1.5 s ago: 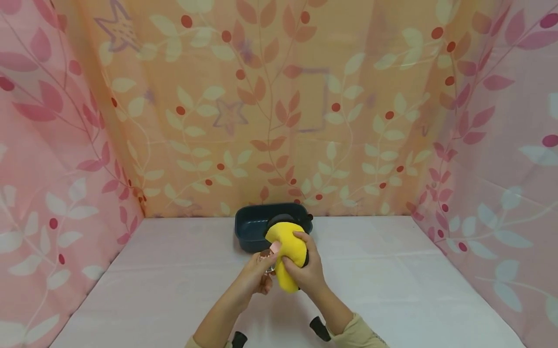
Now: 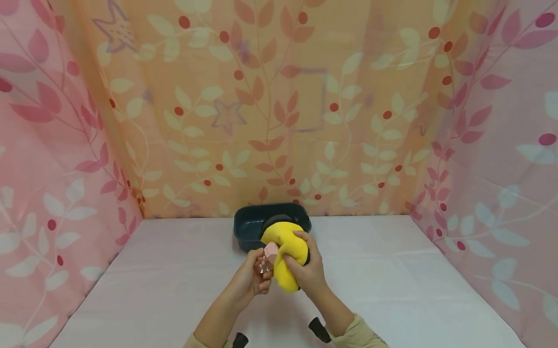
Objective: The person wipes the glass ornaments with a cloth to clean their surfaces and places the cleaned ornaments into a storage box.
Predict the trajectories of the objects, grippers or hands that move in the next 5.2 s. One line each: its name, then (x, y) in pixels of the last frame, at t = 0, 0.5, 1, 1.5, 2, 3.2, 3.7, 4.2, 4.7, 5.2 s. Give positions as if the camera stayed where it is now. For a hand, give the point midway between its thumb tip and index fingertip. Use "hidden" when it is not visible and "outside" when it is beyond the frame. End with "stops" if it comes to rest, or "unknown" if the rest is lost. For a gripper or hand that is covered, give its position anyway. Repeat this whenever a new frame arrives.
yellow cleaning cloth: (288, 251) (295, 244) (284, 257) (285, 256) (288, 255) (285, 257) (287, 256) (299, 255) (312, 257) (316, 261)
glass globe with pink base: (267, 259) (266, 261) (267, 266) (266, 266) (266, 262) (267, 260) (269, 255) (260, 248) (249, 235) (252, 224)
left hand: (265, 260) (264, 260) (267, 265) (267, 263) (264, 261) (266, 253) (265, 250) (258, 240) (245, 229) (252, 217)
right hand: (287, 247) (301, 235) (284, 246) (285, 245) (291, 243) (287, 244) (293, 242) (305, 241) (318, 243) (322, 246)

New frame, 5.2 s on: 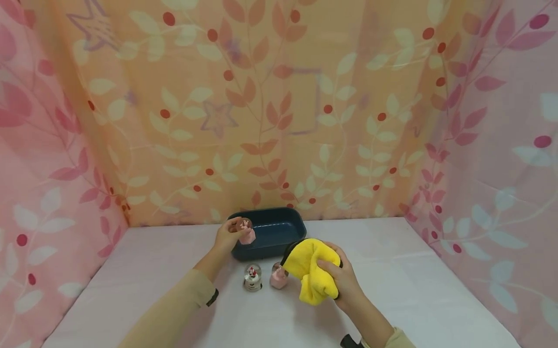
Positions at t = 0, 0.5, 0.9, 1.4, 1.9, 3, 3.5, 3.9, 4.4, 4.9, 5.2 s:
yellow cleaning cloth: (312, 270) (316, 271) (318, 272) (319, 273) (320, 272) (322, 268) (323, 269) (323, 270) stops
left hand: (245, 223) (247, 226) (248, 230) (248, 227) (232, 227) (230, 252) (238, 271) (243, 279) (250, 282) stops
right hand: (319, 253) (323, 256) (324, 256) (325, 257) (327, 256) (332, 254) (334, 254) (333, 255) stops

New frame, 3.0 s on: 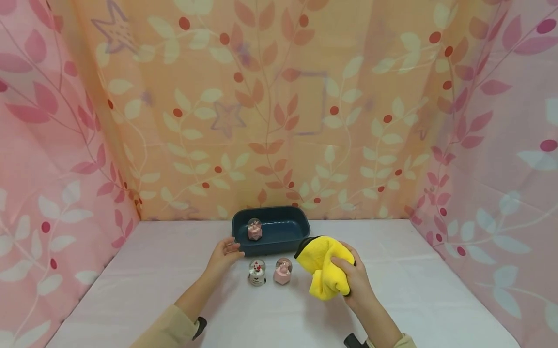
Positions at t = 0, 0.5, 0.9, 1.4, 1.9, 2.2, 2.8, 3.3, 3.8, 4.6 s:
yellow cleaning cloth: (325, 265) (326, 266) (326, 267) (323, 267) (323, 269) (324, 270) (324, 270) (323, 269) (319, 262) (300, 250)
glass globe with white base: (256, 273) (256, 273) (256, 273) (256, 272) (257, 271) (255, 271) (251, 258) (251, 250) (251, 248) (264, 253)
left hand: (235, 247) (243, 266) (248, 274) (255, 277) (257, 280) (256, 279) (255, 266) (256, 256) (254, 253) (264, 258)
right hand: (335, 252) (337, 252) (336, 253) (332, 254) (332, 255) (332, 255) (333, 255) (331, 254) (328, 247) (307, 238)

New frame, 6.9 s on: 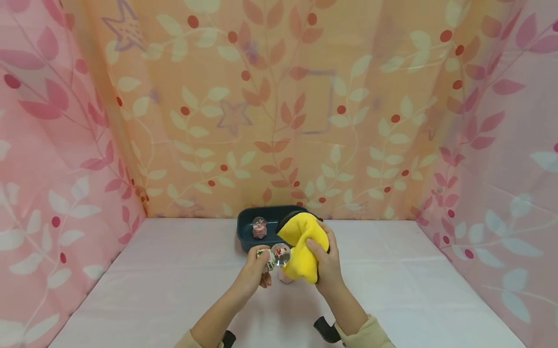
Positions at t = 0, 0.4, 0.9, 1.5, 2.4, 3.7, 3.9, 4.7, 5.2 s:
yellow cleaning cloth: (303, 246) (287, 260) (285, 259) (291, 256) (295, 250) (290, 259) (293, 256) (299, 251) (292, 258)
right hand: (308, 234) (278, 251) (278, 258) (289, 249) (305, 234) (288, 250) (293, 246) (309, 235) (285, 243)

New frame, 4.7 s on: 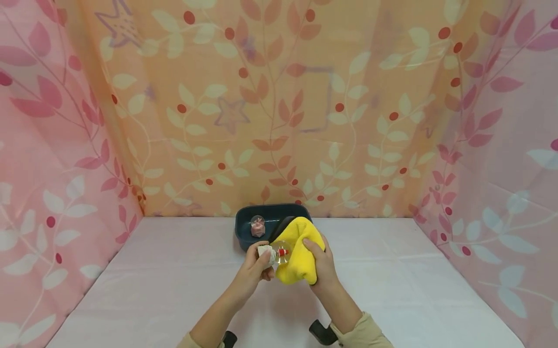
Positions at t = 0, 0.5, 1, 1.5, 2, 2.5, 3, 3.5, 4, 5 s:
right hand: (307, 234) (284, 242) (288, 246) (290, 244) (299, 238) (305, 237) (286, 240) (292, 241) (290, 246) (304, 240)

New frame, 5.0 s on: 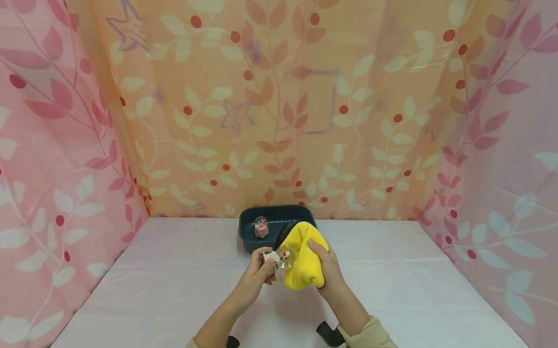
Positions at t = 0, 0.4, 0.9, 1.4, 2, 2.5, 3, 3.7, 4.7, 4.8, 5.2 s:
right hand: (308, 241) (290, 243) (295, 241) (293, 246) (303, 242) (310, 244) (290, 247) (293, 251) (313, 239) (304, 243) (292, 251)

